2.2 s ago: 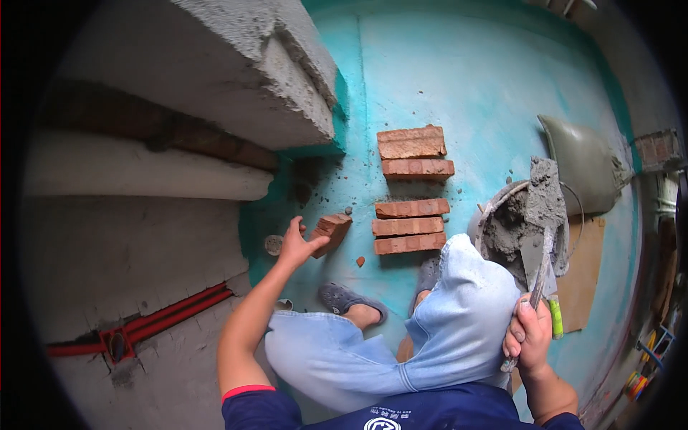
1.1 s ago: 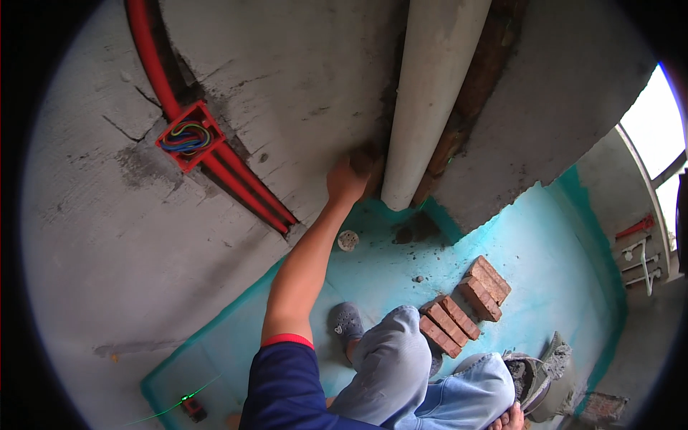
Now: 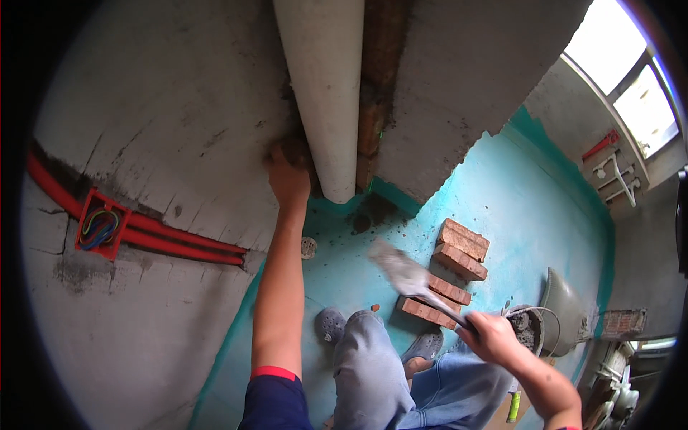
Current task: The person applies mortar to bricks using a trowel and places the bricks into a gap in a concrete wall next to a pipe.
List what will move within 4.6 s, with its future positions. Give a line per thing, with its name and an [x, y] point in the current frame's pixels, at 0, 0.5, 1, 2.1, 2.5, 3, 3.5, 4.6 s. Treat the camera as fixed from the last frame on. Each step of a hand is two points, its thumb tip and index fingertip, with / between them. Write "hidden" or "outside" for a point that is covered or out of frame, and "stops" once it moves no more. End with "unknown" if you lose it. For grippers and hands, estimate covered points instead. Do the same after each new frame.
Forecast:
short red brick piece: [296, 156] [303, 169] stops
narrow steel brick cleaver trowel: [412, 279] [315, 252] [317, 212] [310, 234] [432, 278] [435, 326] [435, 358] hidden
left hand: [300, 157]/[279, 139] [296, 173]/[287, 153] [296, 172]/[289, 159] [294, 172]/[286, 160] [292, 222]/[283, 208] [273, 347]/[263, 334] [226, 354]/[221, 349] [351, 377]/[340, 359]
right hand: [461, 330]/[472, 326] [362, 273]/[372, 267] [356, 240]/[370, 240] [353, 259]/[369, 263] [458, 296]/[470, 296] [456, 360]/[453, 366] [435, 396]/[436, 395] [460, 262]/[467, 251]

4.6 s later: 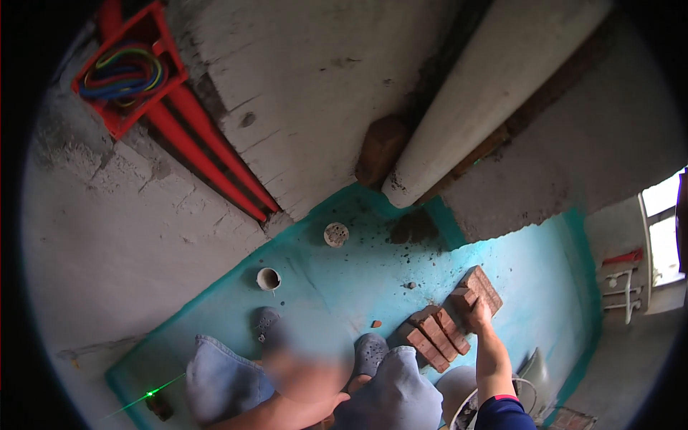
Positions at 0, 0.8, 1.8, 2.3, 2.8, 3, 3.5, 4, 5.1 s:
full-length red brick: [466, 304] [266, 282] [332, 228] [330, 223] [343, 212] [326, 223] [327, 220] [322, 225] [399, 200]
left hand: [347, 395]/[342, 372] [386, 400]/[376, 386] [374, 413]/[365, 396] [374, 410]/[366, 393] [374, 409]/[364, 393] [372, 412]/[363, 395] [374, 409]/[362, 392] [374, 403]/[360, 386] [373, 397]/[358, 382]
right hand: [469, 309]/[479, 300] [284, 300]/[278, 290] [333, 245]/[322, 237] [328, 243]/[320, 236] [337, 244]/[331, 239] [328, 239]/[320, 231] [329, 237]/[321, 228] [331, 236]/[321, 227] [400, 221]/[424, 191]

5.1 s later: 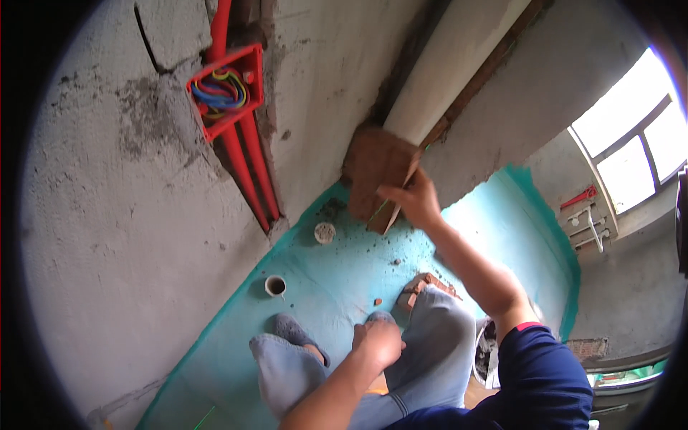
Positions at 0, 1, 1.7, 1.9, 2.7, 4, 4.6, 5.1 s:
full-length red brick: [381, 178] [481, 293] [437, 145] [414, 78] [416, 70] [392, 111] [381, 113] [396, 100]
left hand: [404, 344]/[386, 338] [417, 326]/[412, 308] [413, 332]/[399, 329] [417, 341]/[402, 337] [417, 350]/[402, 344] [413, 357]/[399, 350] [413, 358]/[398, 352] [410, 365]/[394, 360]
right hand: [385, 191]/[396, 169] [476, 310]/[480, 294] [439, 163]/[452, 137] [400, 100]/[426, 90] [407, 85]/[437, 86] [382, 117]/[414, 116] [372, 125]/[400, 123] [382, 123]/[419, 119]

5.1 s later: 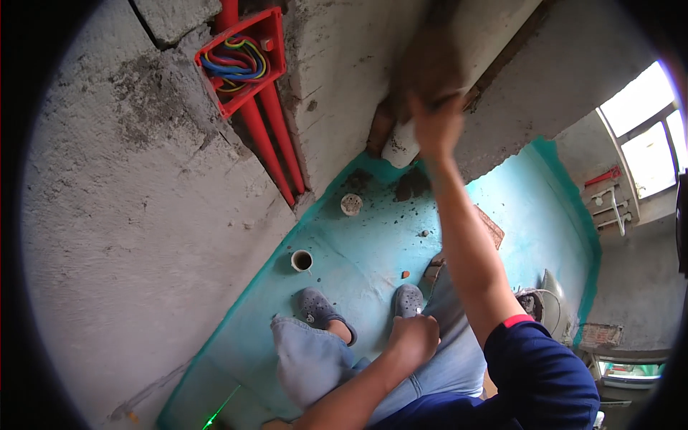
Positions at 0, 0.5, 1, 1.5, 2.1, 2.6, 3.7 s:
full-length red brick: [429, 70] [424, 71] [414, 88] [414, 98] [408, 214] [358, 237] [352, 278]
left hand: [439, 341]/[424, 335] [442, 335]/[426, 330] [439, 330]/[424, 325] [438, 332]/[422, 326] [424, 299]/[402, 290] [390, 254]/[325, 221] [331, 274]/[319, 254]
right hand: [415, 93]/[453, 90] [415, 84]/[446, 86] [406, 101]/[436, 98] [404, 109]/[433, 107] [411, 224]/[425, 204] [376, 270]/[392, 249] [384, 310]/[375, 288]

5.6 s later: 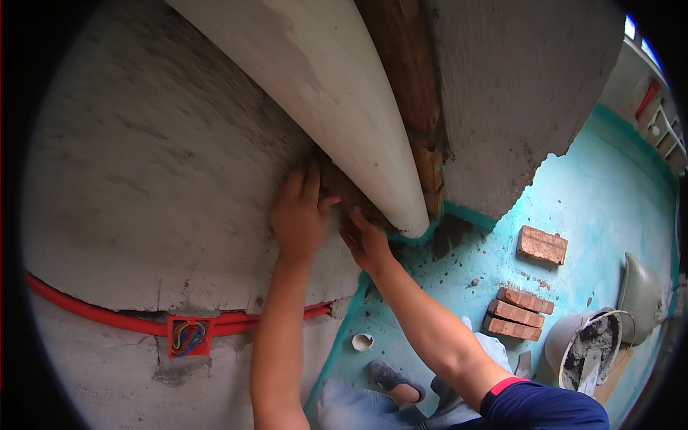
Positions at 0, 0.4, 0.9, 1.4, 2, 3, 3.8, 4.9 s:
full-length red brick: [342, 193] [338, 199] [274, 332] outside outside [341, 429] [326, 429] outside
green-handled trowel: [589, 374] [589, 374] [589, 374] [589, 374] [587, 381] [590, 373] [351, 268] [610, 366]
left hand: [339, 196]/[315, 164] [334, 206]/[310, 182] [224, 421]/[227, 362] outside outside/[363, 428] outside/[333, 405] outside/[319, 408] outside/[341, 416]
right hand: [355, 210]/[356, 204] [345, 227]/[343, 236] [309, 331]/[320, 286] [426, 427]/[418, 410] [576, 396]/[575, 401] [579, 395]/[581, 399] [362, 277]/[365, 285] [603, 381]/[607, 384]

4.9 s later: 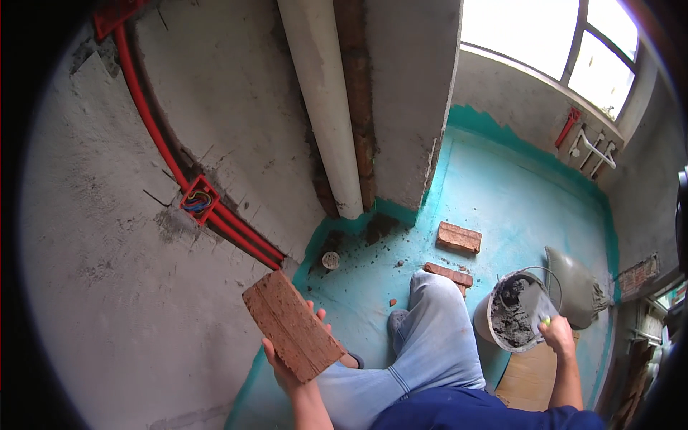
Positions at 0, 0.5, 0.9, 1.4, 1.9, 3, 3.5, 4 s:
full-length red brick: [292, 326] [312, 303] [307, 263] [293, 206] [291, 160] [309, 145] [311, 146] [316, 161]
green-handled trowel: [541, 310] [521, 325] stops
left hand: [261, 342]/[291, 306] [283, 314]/[305, 291] [324, 268]/[305, 243] [301, 209]/[279, 213] [298, 163]/[280, 165] [309, 144]/[294, 130] [312, 141]/[301, 123] [318, 145]/[310, 134]
right hand: [540, 325]/[547, 329] [431, 278]/[419, 274] [337, 282]/[325, 281] [319, 255]/[328, 208] [305, 199]/[304, 205] [321, 176]/[322, 173] [322, 177]/[323, 175] [324, 183]/[325, 182]

